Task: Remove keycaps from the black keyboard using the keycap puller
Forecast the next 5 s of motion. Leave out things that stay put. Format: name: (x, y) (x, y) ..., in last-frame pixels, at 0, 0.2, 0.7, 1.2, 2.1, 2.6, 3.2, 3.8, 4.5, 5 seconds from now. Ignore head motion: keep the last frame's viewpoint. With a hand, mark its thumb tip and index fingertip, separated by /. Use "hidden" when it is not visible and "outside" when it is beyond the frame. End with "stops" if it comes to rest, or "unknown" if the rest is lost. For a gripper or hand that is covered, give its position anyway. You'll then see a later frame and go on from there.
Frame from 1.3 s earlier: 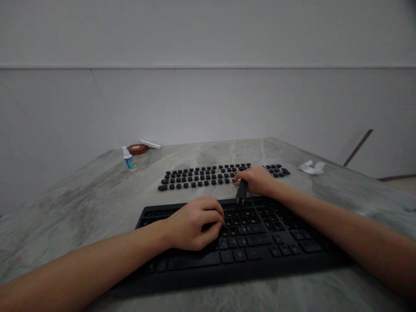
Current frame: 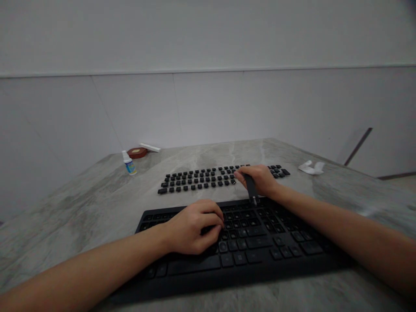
black keycap puller tool: (251, 188) (271, 167) (256, 196) (260, 214) (271, 193) (279, 189) (256, 218) (264, 238) (256, 231) (251, 219)
black keyboard: (229, 243) (229, 243) (229, 243) (229, 243) (229, 243) (229, 243) (213, 238) stops
left hand: (220, 228)/(226, 233) (220, 229)/(228, 235) (217, 231)/(227, 237) (219, 239)/(235, 241) (221, 311)/(236, 236) (217, 303)/(238, 236) (221, 233)/(215, 230) (215, 229)/(213, 234) (214, 222)/(213, 226) (216, 220)/(215, 224)
right hand: (236, 174)/(238, 178) (240, 167)/(243, 177) (237, 231)/(245, 234) (241, 235)/(249, 240) (253, 230)/(267, 232) (258, 226)/(271, 230) (226, 234)/(227, 226) (234, 244)/(233, 249) (226, 239)/(231, 243) (222, 232)/(229, 240)

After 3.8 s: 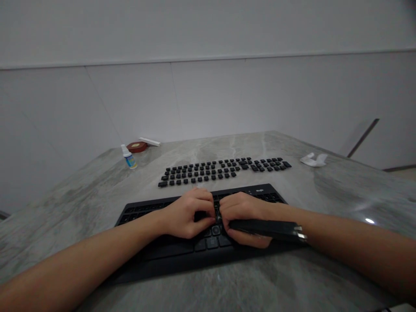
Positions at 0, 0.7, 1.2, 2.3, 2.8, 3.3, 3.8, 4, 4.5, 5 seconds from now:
black keycap puller tool: (264, 228) (256, 222) (251, 210) (246, 200) (245, 195) (247, 198) (253, 216) (252, 210) (248, 196) (252, 201)
left hand: (215, 220)/(213, 225) (214, 213)/(213, 217) (216, 212)/(215, 215) (216, 211)/(215, 216) (217, 211)/(215, 215) (216, 211)/(215, 215) (218, 212)/(215, 214) (215, 209)/(217, 214) (219, 224)/(223, 225) (219, 225)/(221, 227)
right hand: (233, 234)/(232, 239) (226, 230)/(231, 233) (222, 223)/(229, 230) (223, 218)/(231, 225) (222, 216)/(231, 224) (222, 217)/(231, 225) (222, 222)/(234, 230) (222, 219)/(233, 228) (223, 213)/(231, 223) (223, 214)/(230, 225)

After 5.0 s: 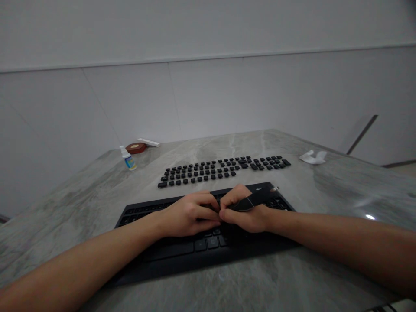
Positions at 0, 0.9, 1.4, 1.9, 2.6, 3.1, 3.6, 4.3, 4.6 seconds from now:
black keycap puller tool: (251, 200) (251, 202) (273, 239) (249, 180) (250, 188) (248, 202) (253, 206) (254, 173) (252, 171)
black keyboard: (212, 230) (212, 230) (212, 230) (212, 230) (212, 230) (218, 235) stops
black keycap: hidden hidden hidden (221, 210) (212, 207) (211, 202) (214, 201) (240, 179) (242, 178)
left hand: (219, 224)/(221, 226) (219, 223)/(220, 226) (216, 218)/(223, 223) (216, 218)/(225, 215) (212, 212)/(222, 183) (212, 207)/(220, 188) (214, 207)/(220, 199) (213, 210)/(223, 200) (213, 211)/(223, 204)
right hand: (223, 214)/(229, 224) (222, 215)/(229, 225) (229, 225)/(243, 233) (224, 201)/(234, 210) (226, 178)/(223, 172) (225, 189)/(225, 191) (219, 206)/(226, 199) (241, 177)/(242, 177) (242, 175)/(242, 175)

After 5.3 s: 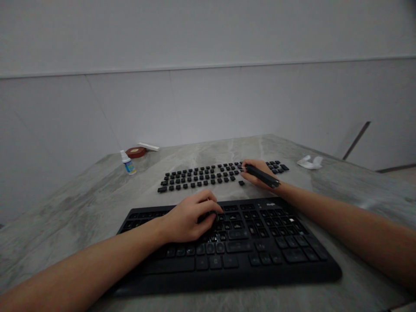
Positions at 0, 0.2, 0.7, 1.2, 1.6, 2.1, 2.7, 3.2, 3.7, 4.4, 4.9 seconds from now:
black keycap puller tool: (261, 176) (263, 177) (265, 177) (270, 179) (269, 180) (266, 183) (261, 182) stops
right hand: (242, 174)/(245, 174) (241, 174)/(244, 171) (240, 172)/(244, 174) (246, 173)/(248, 182) (244, 175)/(248, 184) (242, 176)/(246, 183) (241, 175)/(245, 181) stops

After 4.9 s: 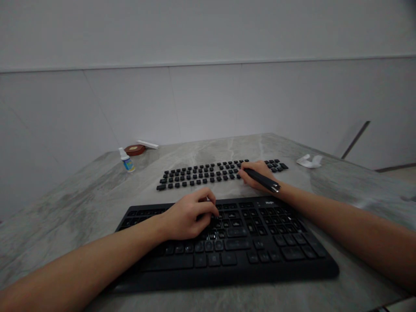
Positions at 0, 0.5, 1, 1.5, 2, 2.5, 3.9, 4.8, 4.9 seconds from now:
black keycap puller tool: (261, 179) (261, 178) (261, 181) (261, 181) (292, 163) (284, 238) (293, 251) (311, 283) (311, 282)
left hand: (208, 214)/(220, 218) (208, 213)/(220, 218) (209, 213)/(219, 219) (209, 213)/(219, 219) (208, 215)/(220, 220) (213, 232)/(232, 229) (209, 234)/(222, 241) (208, 241)/(227, 247) (208, 242)/(227, 247)
right hand: (240, 172)/(244, 179) (240, 172)/(244, 179) (237, 174)/(237, 179) (236, 175)/(240, 182) (255, 150)/(258, 164) (238, 235)/(252, 238) (244, 239)/(259, 242) (243, 247)/(258, 249) (243, 248)/(259, 250)

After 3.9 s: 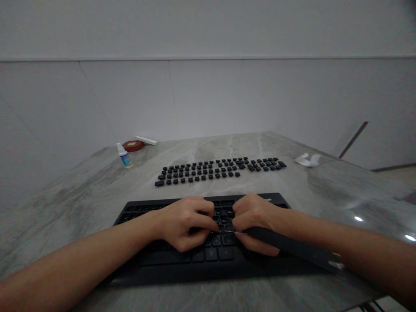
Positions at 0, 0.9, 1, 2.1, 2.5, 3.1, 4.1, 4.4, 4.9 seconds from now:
black keycap puller tool: (289, 246) (306, 277) (306, 276) (278, 238) (253, 257) (234, 220) (245, 196) (244, 196) (255, 209)
left hand: (207, 230)/(219, 236) (206, 236)/(224, 242) (206, 237)/(224, 242) (210, 232)/(225, 234) (208, 232)/(225, 234) (208, 233)/(216, 237) (230, 235)/(236, 239) (231, 234)/(230, 240) (233, 234)/(236, 236)
right hand: (241, 234)/(256, 237) (240, 242)/(254, 244) (240, 244)/(255, 245) (235, 218)/(239, 223) (248, 240)/(238, 242) (241, 228)/(237, 232) (238, 221)/(234, 228) (239, 221)/(235, 229) (240, 218)/(236, 229)

